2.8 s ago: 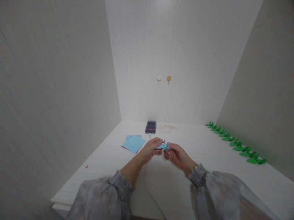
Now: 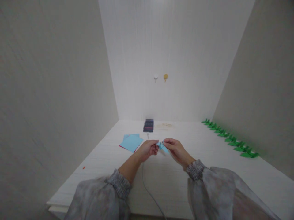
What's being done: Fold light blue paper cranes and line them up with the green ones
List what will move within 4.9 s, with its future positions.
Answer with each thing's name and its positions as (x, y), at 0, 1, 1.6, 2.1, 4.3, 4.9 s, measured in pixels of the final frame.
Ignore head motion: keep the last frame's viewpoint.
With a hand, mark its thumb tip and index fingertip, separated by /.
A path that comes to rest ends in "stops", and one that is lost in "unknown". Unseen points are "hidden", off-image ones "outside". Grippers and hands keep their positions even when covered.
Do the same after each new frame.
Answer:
light blue paper crane: (162, 146) (191, 142) (287, 164) outside (279, 169) (279, 169)
left hand: (159, 140)/(158, 145) (162, 146)/(162, 147) (166, 149)/(165, 150) (167, 149)/(167, 150) (169, 147)/(168, 148) (169, 147)/(168, 148)
right hand: (164, 144)/(163, 143) (194, 141)/(193, 141) (288, 163)/(284, 164) outside unknown

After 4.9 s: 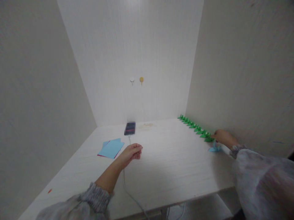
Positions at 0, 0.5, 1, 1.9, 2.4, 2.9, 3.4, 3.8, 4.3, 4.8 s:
white charging cable: (124, 185) (124, 185) (124, 185) (124, 185) (124, 185) (124, 185) (124, 185) (124, 185) (124, 185) (117, 188)
left hand: (141, 148)/(142, 149) (141, 151)/(141, 152) (142, 151)/(142, 152) (144, 150)/(144, 151) (143, 149)/(142, 151) (141, 149)/(140, 151) (129, 149)/(130, 150) (119, 149)/(115, 145) (116, 146)/(116, 148) (114, 146)/(114, 148)

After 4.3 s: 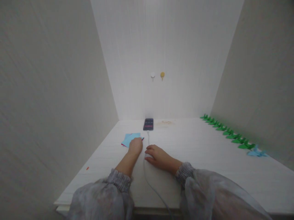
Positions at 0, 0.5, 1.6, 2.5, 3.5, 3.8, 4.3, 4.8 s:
light blue paper sheet: (130, 140) (131, 139) (158, 142) (159, 146) (161, 142) (161, 142) (161, 142) (162, 145)
white charging cable: (146, 177) (140, 177) stops
left hand: (140, 141)/(140, 142) (139, 140)/(139, 141) (154, 143)/(155, 140) (155, 149)/(156, 143) (156, 142)/(155, 143) (156, 141)/(155, 141) (156, 141)/(155, 141) (158, 142)/(156, 143)
right hand: (146, 159)/(144, 154) (145, 161)/(142, 154) (163, 144)/(160, 141) (165, 145)/(160, 142) (163, 141)/(162, 140) (162, 142)/(163, 141) (162, 142)/(163, 142) (162, 141)/(162, 140)

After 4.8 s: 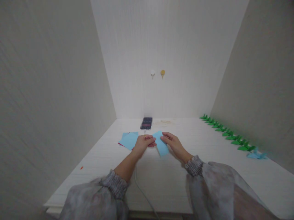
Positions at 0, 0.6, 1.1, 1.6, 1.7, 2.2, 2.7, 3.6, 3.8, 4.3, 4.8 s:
light blue paper sheet: (161, 144) (164, 148) (164, 148) (163, 149) (163, 148) (166, 148) (163, 151) (158, 148) (156, 145) (155, 141) (159, 145)
left hand: (157, 139)/(155, 140) (160, 141)/(159, 142) (160, 141)/(159, 142) (158, 138)/(157, 140) (157, 138)/(156, 139) (158, 139)/(157, 140) (158, 141)/(156, 142) (156, 140)/(154, 140) (152, 138)/(151, 138) (152, 135)/(151, 136) (156, 141)/(155, 142)
right hand: (162, 138)/(161, 137) (162, 139)/(162, 142) (161, 139)/(161, 141) (161, 139)/(161, 142) (161, 138)/(161, 142) (164, 135)/(164, 140) (161, 139)/(162, 144) (161, 142)/(162, 147) (163, 140)/(164, 145) (161, 137)/(160, 137) (161, 139)/(161, 140)

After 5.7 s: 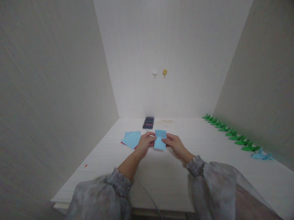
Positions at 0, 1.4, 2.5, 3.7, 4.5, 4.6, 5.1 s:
right hand: (163, 139)/(160, 137) (164, 136)/(162, 135) (164, 136)/(163, 137) (164, 137)/(163, 138) (166, 137)/(166, 133) stops

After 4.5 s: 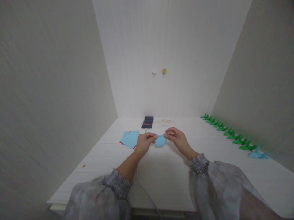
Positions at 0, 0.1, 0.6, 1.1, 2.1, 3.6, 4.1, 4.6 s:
light blue paper sheet: (160, 141) (161, 141) (162, 140) (164, 144) (164, 142) (160, 147) (154, 141) (162, 145)
right hand: (166, 136)/(166, 132) (166, 135)/(167, 132) (166, 136)/(167, 131) (164, 137)/(164, 130) (163, 137)/(164, 141) (163, 140)/(162, 144) (167, 137)/(167, 140) (163, 140)/(163, 142)

